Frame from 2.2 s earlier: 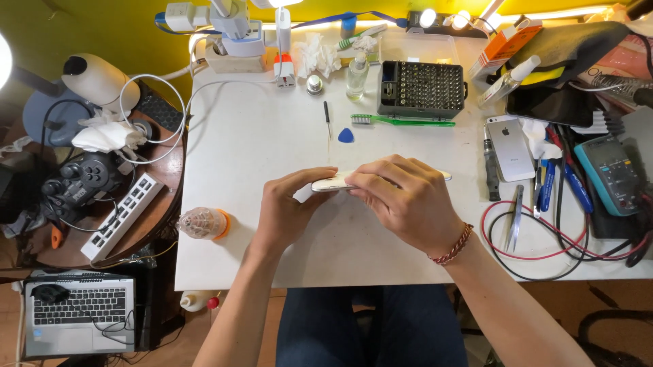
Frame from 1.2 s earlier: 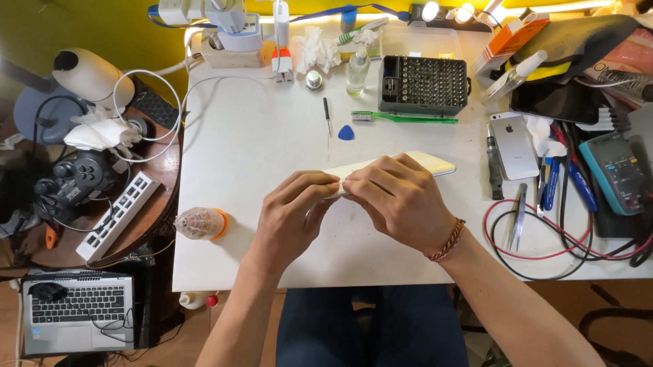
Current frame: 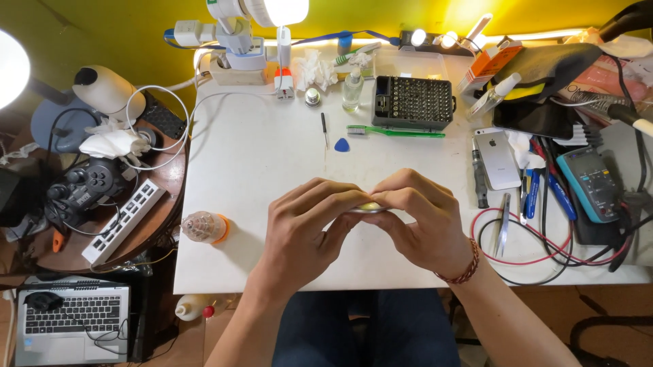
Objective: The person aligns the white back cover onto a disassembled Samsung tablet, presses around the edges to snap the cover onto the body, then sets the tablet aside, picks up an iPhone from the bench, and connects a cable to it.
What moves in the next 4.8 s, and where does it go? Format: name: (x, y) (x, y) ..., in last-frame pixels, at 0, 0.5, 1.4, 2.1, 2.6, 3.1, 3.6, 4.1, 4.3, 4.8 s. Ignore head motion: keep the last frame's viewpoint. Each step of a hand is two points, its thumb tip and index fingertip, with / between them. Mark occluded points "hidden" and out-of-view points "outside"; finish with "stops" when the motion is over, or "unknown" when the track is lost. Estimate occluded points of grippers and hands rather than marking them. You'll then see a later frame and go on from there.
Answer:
white Samsung tablet: (367, 202) (365, 193) (357, 180) (351, 179) (351, 175) (356, 171) (365, 175) (372, 176) (374, 177) (368, 178)
left hand: (364, 203)/(369, 204) (351, 204)/(349, 186) (369, 206)/(371, 202) (366, 193)/(367, 181) (384, 192)/(383, 183) (397, 183)/(395, 187) (367, 179)/(369, 178) (371, 180)/(373, 180) (372, 181)/(374, 181) (359, 182)/(361, 177)
right hand: (365, 212)/(369, 201) (403, 195)/(404, 191) (383, 198)/(387, 197) (396, 187)/(395, 179) (389, 194)/(387, 188) (397, 187)/(400, 185) (401, 186)/(401, 180) (383, 180)/(382, 179) (380, 181)/(382, 182) (371, 180)/(374, 176)

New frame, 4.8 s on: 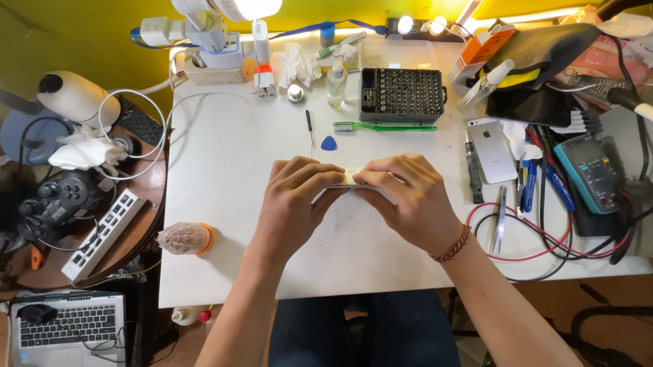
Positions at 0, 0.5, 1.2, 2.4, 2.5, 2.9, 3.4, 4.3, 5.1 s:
left hand: (346, 185)/(346, 180) (345, 177)/(344, 173) (320, 184)/(309, 173) (302, 185)/(299, 180) (303, 185)/(299, 180) (309, 192)/(303, 177) (311, 193)/(308, 184) (337, 197)/(333, 189) (331, 201)/(330, 189)
right hand: (357, 183)/(360, 179) (349, 171)/(350, 172) (320, 177)/(320, 177) (299, 179)/(308, 185) (298, 180)/(309, 186) (307, 180)/(315, 185) (327, 185)/(333, 182) (341, 210)/(344, 200) (381, 204)/(387, 189)

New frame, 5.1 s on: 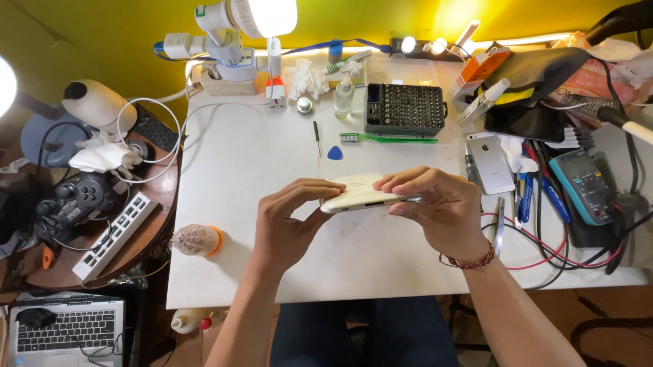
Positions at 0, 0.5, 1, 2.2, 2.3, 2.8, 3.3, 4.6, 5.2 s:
white Samsung tablet: (365, 192) (370, 201) (379, 188) (377, 186) (376, 186) (370, 189) (364, 187) (368, 186) (361, 169)
left hand: (340, 205)/(340, 193) (347, 214)/(345, 186) (342, 199)/(349, 196) (340, 209)/(342, 209) (339, 210)/(342, 209) (331, 198)/(331, 190) (325, 200)/(319, 187) (325, 202)/(325, 198) (324, 195)/(317, 171)
right hand: (387, 209)/(393, 195) (382, 212)/(379, 205) (407, 197)/(404, 189) (348, 208)/(351, 205) (348, 210)/(350, 207) (353, 207)/(356, 197) (382, 185)/(389, 176) (334, 197)/(339, 200) (406, 145)/(397, 145)

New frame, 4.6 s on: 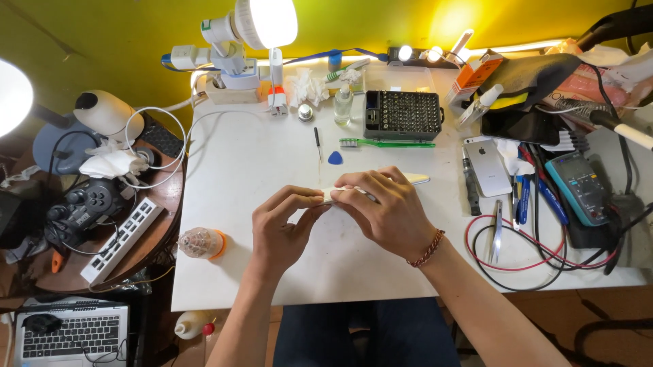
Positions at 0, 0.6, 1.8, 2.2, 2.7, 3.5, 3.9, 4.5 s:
white Samsung tablet: (367, 188) (360, 172) (351, 198) (347, 192) (347, 191) (362, 201) (364, 196) (337, 179)
left hand: (326, 204)/(326, 199) (325, 198)/(318, 174) (324, 204)/(320, 197) (316, 198)/(314, 190) (313, 195)/(313, 185) (318, 196)/(317, 179) (375, 229)/(361, 188) (309, 193)/(318, 176)
right hand: (334, 198)/(339, 201) (403, 148)/(395, 148) (371, 187)/(384, 175) (378, 187)/(379, 167) (379, 186)/(379, 166) (385, 190)/(365, 185) (383, 171)/(353, 167) (373, 188)/(372, 167)

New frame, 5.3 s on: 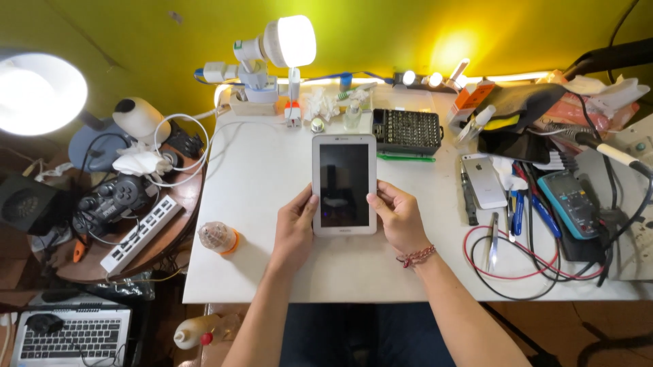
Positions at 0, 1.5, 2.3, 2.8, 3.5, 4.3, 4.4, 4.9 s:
white Samsung tablet: (344, 185) (244, 168) (243, 167) (252, 155) (250, 164) (246, 167) stops
left hand: (315, 193)/(319, 179) (280, 211)/(266, 197) (276, 193)/(256, 179) (257, 184)/(252, 175) (243, 190)/(223, 182) stops
right hand: (372, 195)/(370, 181) (268, 175)/(276, 164) (281, 157)/(281, 165) (279, 165)/(273, 152) (262, 184)/(259, 168) (267, 204)/(258, 178) stops

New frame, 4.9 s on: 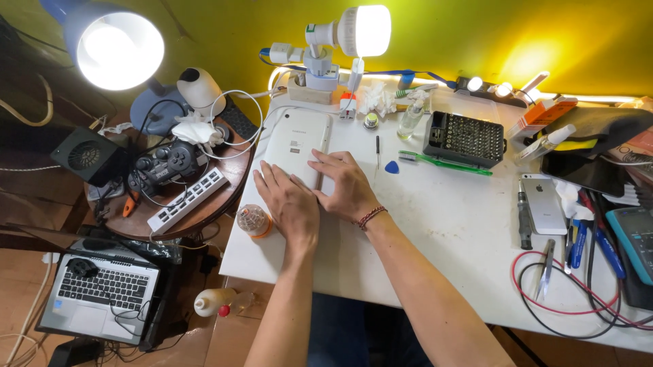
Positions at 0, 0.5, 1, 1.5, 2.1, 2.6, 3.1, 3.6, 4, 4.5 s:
silver iPhone: (544, 205) (544, 205) (544, 205) (544, 205) (544, 205) (544, 205) (544, 205) (546, 200) (555, 194) (447, 188)
black and grey precision screwdriver: (523, 217) (523, 217) (523, 217) (523, 217) (523, 217) (522, 205) (497, 211) (499, 210) (499, 210) (505, 211)
left hand: (290, 178)/(274, 165) (335, 179)/(329, 159) (371, 201)/(374, 199) (370, 200)/(370, 198) (428, 197)/(424, 199) (479, 211)/(479, 208) (493, 212)/(488, 207) (493, 215)/(483, 209) (485, 210)/(481, 206) (446, 178)/(434, 202)
right hand: (314, 191)/(309, 164) (337, 163)/(336, 157) (419, 191)/(417, 193) (418, 192)/(415, 195) (434, 191)/(429, 190) (514, 211)/(521, 204) (504, 196)/(505, 195) (528, 201)/(548, 193) (533, 197)/(574, 208) (471, 181)/(470, 190)

